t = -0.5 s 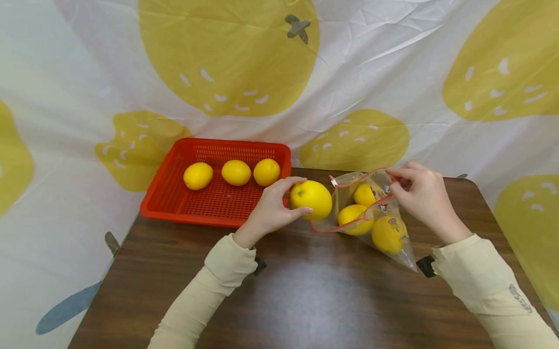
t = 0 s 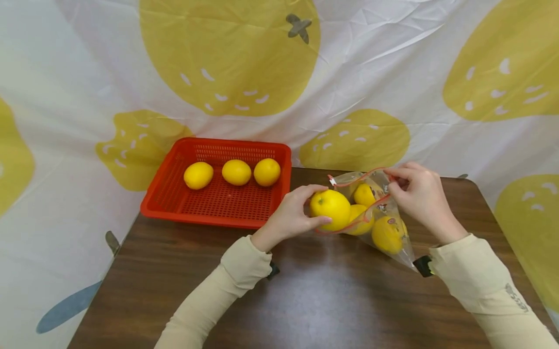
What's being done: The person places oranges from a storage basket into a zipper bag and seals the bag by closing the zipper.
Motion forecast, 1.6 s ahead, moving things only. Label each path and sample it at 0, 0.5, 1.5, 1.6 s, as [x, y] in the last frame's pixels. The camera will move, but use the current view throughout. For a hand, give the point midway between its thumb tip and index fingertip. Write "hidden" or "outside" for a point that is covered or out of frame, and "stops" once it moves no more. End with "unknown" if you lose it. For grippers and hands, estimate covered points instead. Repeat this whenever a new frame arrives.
yellow orange: [330, 209] [338, 210] [342, 213] [342, 213]
left hand: [330, 204] [340, 204] [305, 171] [293, 164]

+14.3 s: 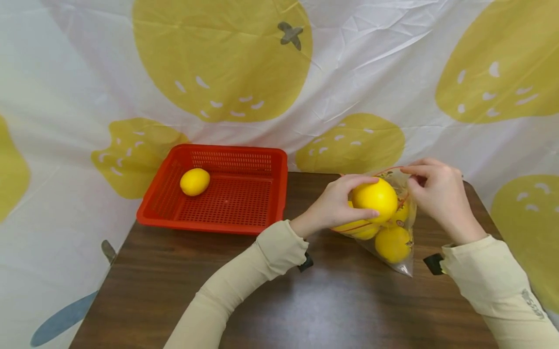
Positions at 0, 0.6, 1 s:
left hand: [376, 196] [375, 187] [328, 158]

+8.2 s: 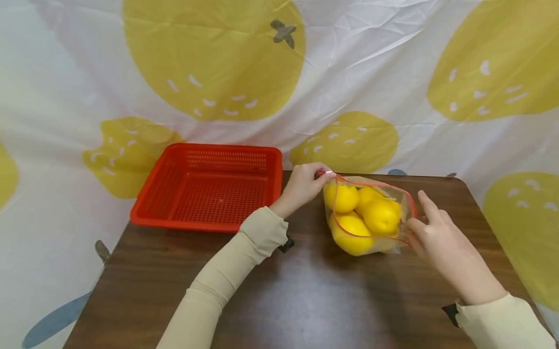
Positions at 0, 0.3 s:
right hand: [394, 230] [382, 242]

